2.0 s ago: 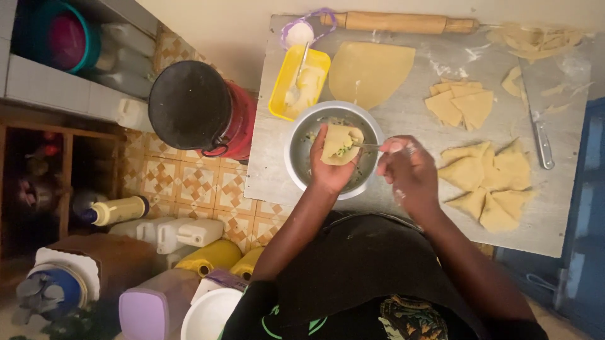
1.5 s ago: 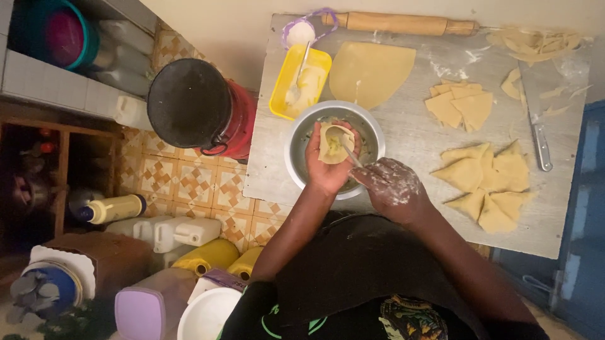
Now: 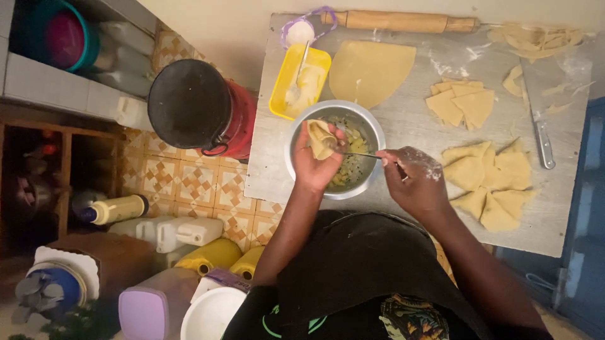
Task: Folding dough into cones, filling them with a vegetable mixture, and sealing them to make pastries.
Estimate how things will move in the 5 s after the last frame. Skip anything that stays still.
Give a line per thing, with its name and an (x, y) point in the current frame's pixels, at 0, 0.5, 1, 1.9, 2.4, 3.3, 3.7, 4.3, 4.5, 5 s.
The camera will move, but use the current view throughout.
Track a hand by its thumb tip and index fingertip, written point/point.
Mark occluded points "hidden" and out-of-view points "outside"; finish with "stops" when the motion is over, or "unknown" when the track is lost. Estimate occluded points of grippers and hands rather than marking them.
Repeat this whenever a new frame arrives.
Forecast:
metal spoon: (367, 155) (379, 151) (369, 157) (386, 149) (372, 155) (373, 154) (369, 149) (359, 155) (363, 155) (367, 173)
filled dough cone pastry: (321, 139) (335, 140) (333, 147) (345, 138) (339, 148) (296, 159) (292, 154) (298, 156) (300, 158) (308, 159)
left hand: (306, 123)/(322, 121) (320, 124)/(342, 111) (314, 125)/(331, 126) (330, 129)/(345, 111) (320, 119)/(330, 127) (275, 136)/(288, 133) (273, 140)/(281, 140) (276, 140)/(289, 127) (277, 142)/(291, 128) (284, 141)/(295, 136)
right hand: (386, 158)/(380, 154) (395, 156)/(390, 148) (388, 162)/(383, 159) (406, 159)/(396, 155) (384, 160)/(378, 157) (388, 159)/(383, 156) (378, 151)/(373, 148) (366, 159)/(360, 157) (370, 154)/(366, 152) (379, 167)/(370, 170)

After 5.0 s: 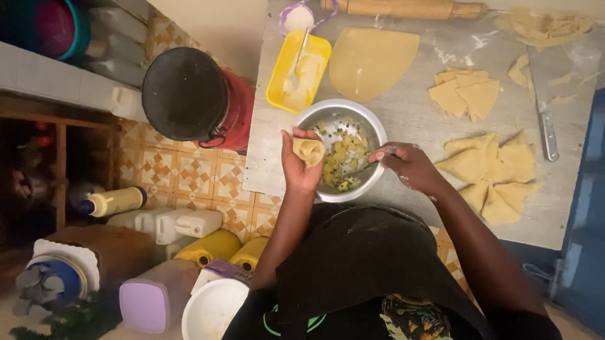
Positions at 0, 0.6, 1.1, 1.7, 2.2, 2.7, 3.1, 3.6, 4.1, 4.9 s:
metal spoon: (370, 165) (404, 141) (390, 136) (341, 159) (344, 154) (344, 153) (344, 155) (342, 156) (343, 155) (357, 165)
filled dough cone pastry: (308, 151) (314, 137) (305, 139) (320, 141) (324, 146) (329, 146) (328, 146) (330, 146) (330, 144) (308, 142)
left hand: (284, 132)/(295, 127) (292, 125)/(309, 113) (295, 129)/(300, 119) (301, 131)/(314, 116) (304, 131)/(316, 117) (306, 130)/(317, 124) (305, 129)/(317, 120) (306, 128)/(319, 119) (305, 128)/(319, 116) (297, 126)/(306, 115)
right hand: (382, 159)/(373, 162) (431, 128)/(420, 131) (420, 122)/(410, 128) (356, 183)/(350, 178) (361, 171)/(355, 168) (364, 176)/(356, 168) (361, 185)/(348, 174) (355, 180)/(350, 171) (354, 187)/(350, 177) (350, 179)/(363, 166)

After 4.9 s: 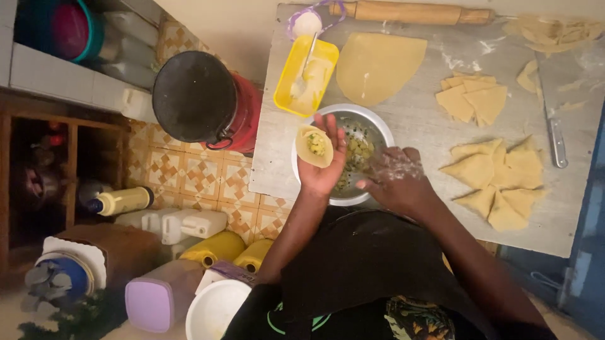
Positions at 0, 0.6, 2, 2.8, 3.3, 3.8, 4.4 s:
metal spoon: (363, 170) hidden hidden (378, 177) stops
filled dough cone pastry: (315, 145) (349, 163) (381, 155) (381, 149) (376, 157) (376, 151) (382, 151)
left hand: (305, 130)/(314, 120) (349, 134)/(369, 135) (372, 160)/(382, 140) (367, 159)/(366, 133) (365, 162)/(366, 144) (378, 167)/(368, 138) (383, 165)/(363, 154)
right hand: (356, 183)/(369, 171) (352, 169)/(351, 143) (391, 143)/(391, 129) (378, 156)/(383, 138) (378, 168)/(384, 146) (388, 153)/(403, 126) (390, 151)/(387, 143)

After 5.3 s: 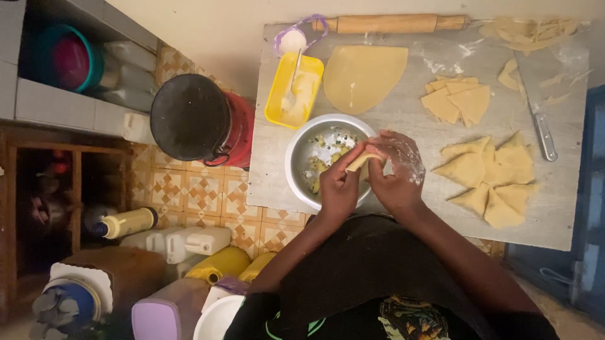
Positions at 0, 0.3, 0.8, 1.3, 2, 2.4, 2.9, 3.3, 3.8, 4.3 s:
filled dough cone pastry: (364, 161) (370, 170) (366, 160) (359, 173) (345, 164) (314, 115) (276, 82) hidden hidden hidden
left hand: (357, 162)/(358, 142) (368, 172)/(371, 152) (365, 174)/(363, 149) (352, 180)/(361, 156) (348, 170)/(345, 151) (305, 159)/(304, 146) (270, 160)/(259, 147) (274, 161)/(264, 148) stops
right hand: (373, 151)/(371, 148) (381, 149)/(377, 153) (362, 172)/(382, 149) (367, 181)/(375, 157) (355, 187)/(356, 163) (314, 119)/(336, 99) (285, 94)/(290, 83) (280, 91)/(288, 80) stops

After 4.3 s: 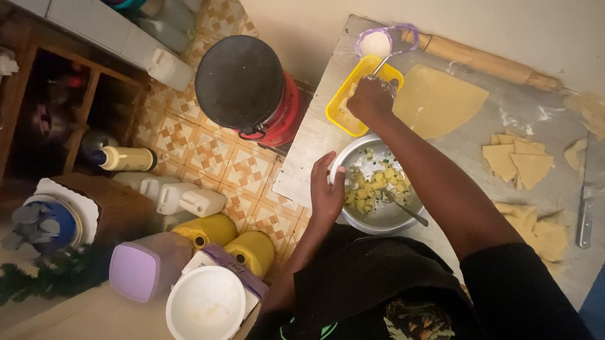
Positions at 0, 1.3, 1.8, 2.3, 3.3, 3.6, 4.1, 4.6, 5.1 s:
filled dough cone pastry: hidden (483, 185) (508, 223) (491, 209) (472, 206) stops
flat dough wedge: (533, 168) (533, 168) (533, 168) (533, 168) (591, 187) (485, 276) (469, 269) (373, 215) (491, 207)
left hand: (340, 170)/(334, 154) (350, 185)/(338, 169) (428, 215)/(428, 199) (450, 254)/(453, 238) (442, 310)/(435, 292) (485, 300)/(480, 280) (487, 294)/(497, 281) (370, 235)/(377, 231) (356, 224)/(367, 214)
right hand: (354, 96)/(364, 89) (491, 187)/(499, 171) (491, 234)/(504, 232) (481, 227)/(478, 219) (597, 195)/outside (520, 301)/(524, 286) (499, 291)/(493, 280) (408, 243)/(419, 214) (513, 222)/(542, 221)

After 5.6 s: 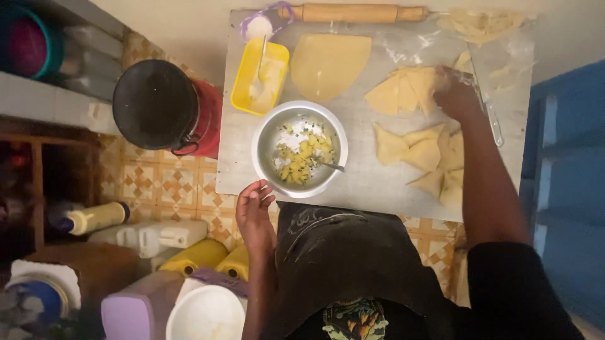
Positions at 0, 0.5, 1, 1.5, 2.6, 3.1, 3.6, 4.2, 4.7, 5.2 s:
dough wedge wrapper: (423, 87) (422, 89) (338, 134) (306, 145) (288, 167) (287, 179) (286, 185) (242, 191) (249, 193) (252, 195)
left hand: (254, 193)/(258, 185) (254, 177)/(260, 170) (308, 175)/(299, 149) (295, 176)/(290, 160) (269, 172)/(267, 172) (236, 168)/(248, 143) (245, 175)/(261, 165) (217, 182)/(227, 177) (229, 182)/(237, 177) (231, 178)/(237, 175)
right hand: (440, 93)/(440, 68) (441, 81)/(431, 73) (352, 121)/(360, 101) (299, 169)/(308, 142) (302, 173)/(310, 143) (270, 174)/(276, 161) (266, 186)/(274, 171) (285, 165)/(285, 160) (316, 177)/(326, 171) (303, 163)/(307, 165)

